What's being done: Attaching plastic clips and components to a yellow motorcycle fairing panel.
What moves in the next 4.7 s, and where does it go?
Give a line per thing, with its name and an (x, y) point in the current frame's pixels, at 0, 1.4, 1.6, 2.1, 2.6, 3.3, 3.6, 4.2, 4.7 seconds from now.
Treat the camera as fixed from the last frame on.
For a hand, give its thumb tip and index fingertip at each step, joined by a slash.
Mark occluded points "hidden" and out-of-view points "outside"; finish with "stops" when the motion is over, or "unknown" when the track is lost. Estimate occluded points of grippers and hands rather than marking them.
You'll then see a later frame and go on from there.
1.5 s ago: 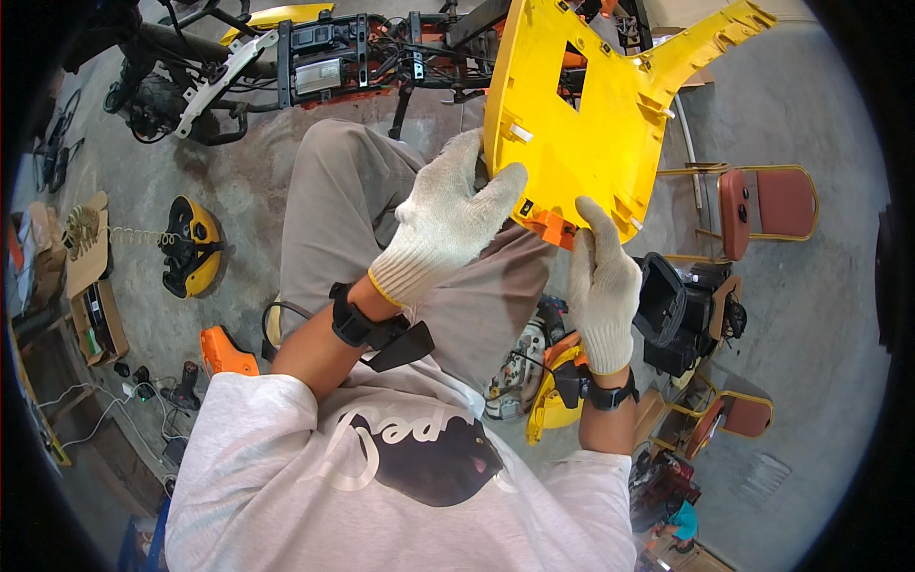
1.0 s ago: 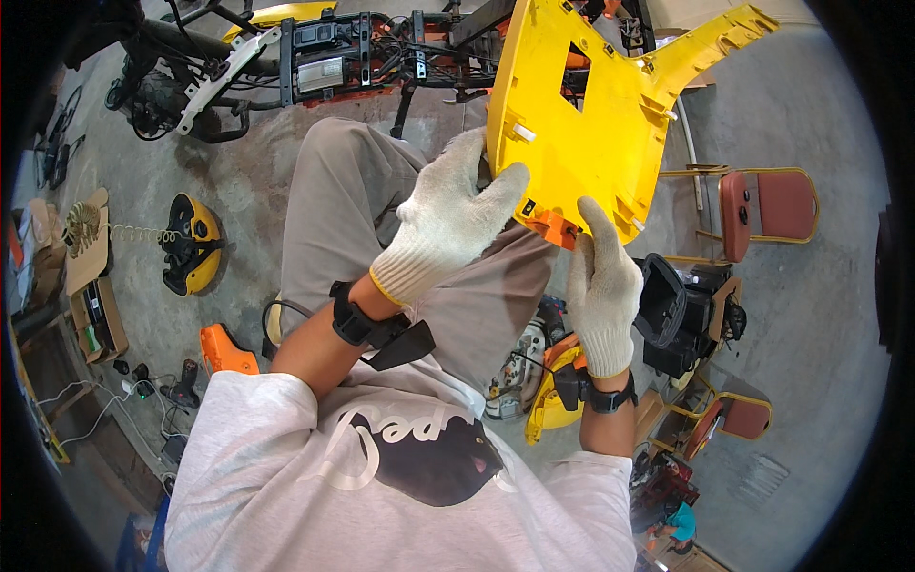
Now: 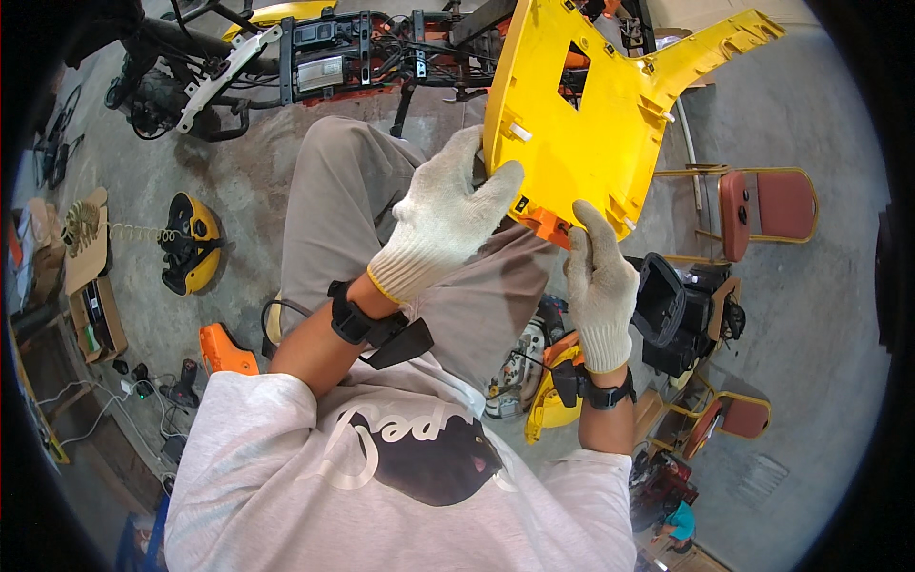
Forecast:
yellow motorcycle fairing panel: (579, 127) (578, 125) (577, 123) (577, 118) (579, 112) (575, 113) (576, 112) (572, 111) (544, 109)
left hand: (514, 167)/(493, 140) (507, 165)/(492, 139) (500, 167)/(485, 142) (500, 171)/(486, 156) (498, 171)/(484, 161) (488, 172)/(472, 159) (486, 177)/(470, 167) (475, 182)/(464, 173) (455, 184)/(451, 182)
right hand: (579, 240)/(581, 215) (573, 234)/(581, 204) (563, 242)/(573, 211) (579, 234)/(592, 202) (562, 245)/(574, 211) (571, 235)/(572, 210) (557, 236)/(556, 226) (553, 229)/(551, 213) (529, 292)/(530, 286)

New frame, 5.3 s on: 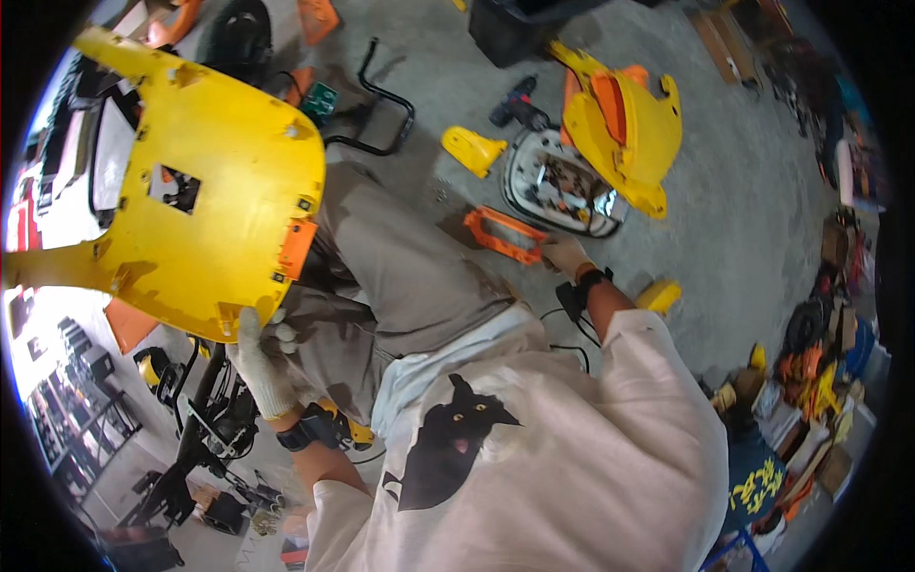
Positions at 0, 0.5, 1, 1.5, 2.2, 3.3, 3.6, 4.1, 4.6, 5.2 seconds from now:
left hand: (243, 308)/(252, 301) (231, 310)/(244, 301) (226, 310)/(241, 296) (226, 314)/(240, 303) (227, 312)/(235, 305) (225, 312)/(235, 303) (225, 314)/(234, 305) (224, 316)/(230, 308) (228, 311)/(236, 304) (227, 310)/(241, 302)
right hand: (539, 247)/(543, 256) (532, 242)/(533, 248) (526, 241)/(525, 243) (552, 211)/(553, 211) (552, 202)/(559, 205) (551, 201)/(555, 206) (541, 203)/(547, 203) (537, 198)/(543, 197) (548, 208)/(553, 211) (552, 205)/(555, 197)

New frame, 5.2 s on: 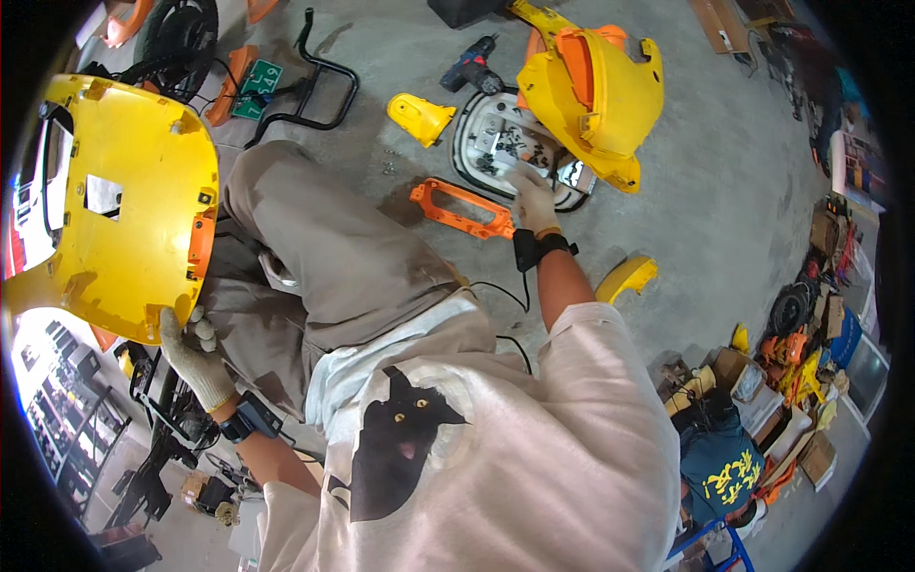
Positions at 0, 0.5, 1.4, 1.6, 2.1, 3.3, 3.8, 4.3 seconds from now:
yellow motorcycle fairing panel: (129, 207) (129, 205) (133, 199) (134, 200) (135, 205) (125, 186) stops
left hand: (163, 310)/(178, 300) (165, 308)/(177, 297) (173, 304)/(181, 295) (172, 303)/(181, 295) (176, 300)/(189, 292) (201, 284)/(213, 274) stops
right hand: (509, 175)/(514, 166) (492, 154)/(479, 146) (416, 161)/(398, 151) (412, 165)/(394, 157) (432, 150)/(421, 153) (437, 178)/(441, 180) (435, 179)/(438, 182) (429, 175)/(432, 180)

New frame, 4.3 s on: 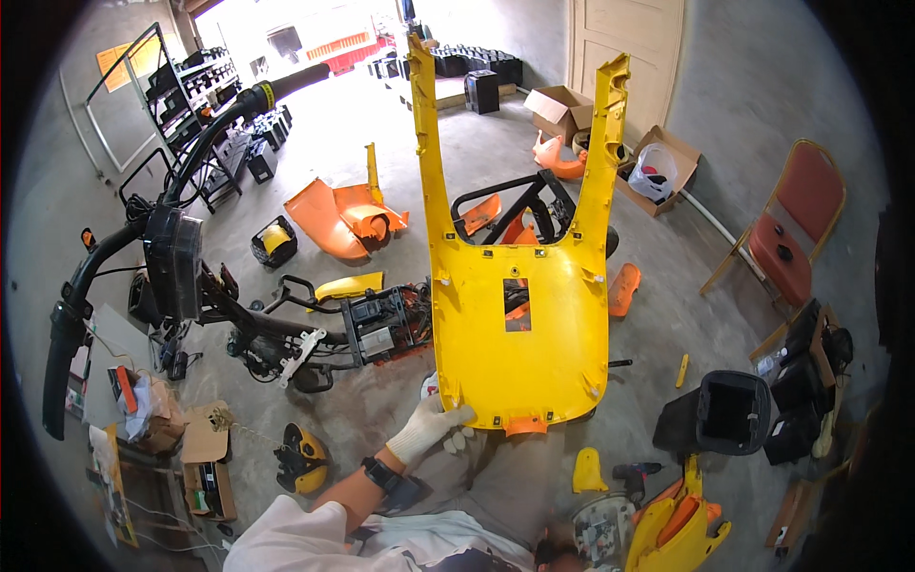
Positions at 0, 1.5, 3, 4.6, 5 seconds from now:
yellow motorcycle fairing panel: (520, 320) (508, 321) stops
left hand: (471, 411)/(471, 412) (441, 373)/(441, 379) (426, 367)/(428, 375) (436, 366)/(437, 375) (434, 360)/(434, 370)
right hand: (549, 498)/(546, 501) (582, 547)/(580, 549) (586, 543)/(592, 541) (589, 567)/(594, 563) (580, 560)/(591, 561)

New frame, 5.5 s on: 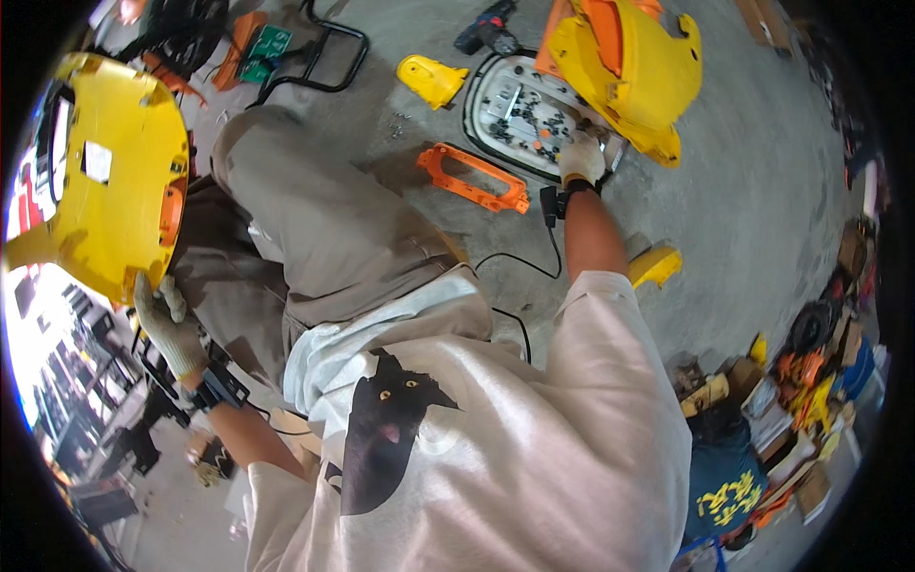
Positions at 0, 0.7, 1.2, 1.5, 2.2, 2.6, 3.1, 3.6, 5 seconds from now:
left hand: (146, 281)/(154, 275) (141, 281)/(154, 278) (141, 282)/(155, 281) (141, 280)/(157, 280) (145, 284)/(154, 281) (143, 283)/(154, 279) (144, 283)/(154, 279) (144, 280)/(153, 278) (160, 258)/(179, 250)
right hand: (570, 137)/(574, 136) (546, 138)/(555, 138) (547, 123)/(553, 116) (560, 131)/(567, 128) (545, 127)/(548, 130) (537, 121)/(540, 119) (532, 121)/(539, 121) (542, 120)/(550, 123) (370, 167)/(374, 166)

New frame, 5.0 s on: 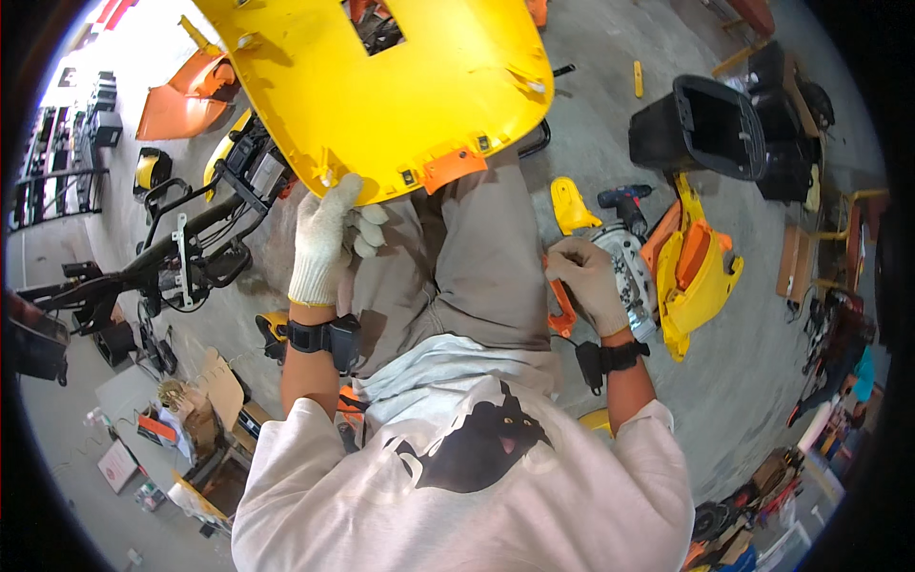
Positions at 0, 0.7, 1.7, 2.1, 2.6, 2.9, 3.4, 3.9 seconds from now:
small dark screw: hidden hidden (467, 189) (453, 184) (436, 179) (435, 175) hidden hidden
left hand: (351, 174)/(363, 182) (365, 192)/(382, 179) (363, 190)/(376, 179) stops
right hand: (550, 260)/(549, 260) (501, 191)/(488, 177) (475, 199)/(472, 183) (464, 191)/(463, 177) (448, 179)/(454, 153) (445, 176)/(450, 155) (438, 175)/(446, 163) (445, 176)/(458, 152)

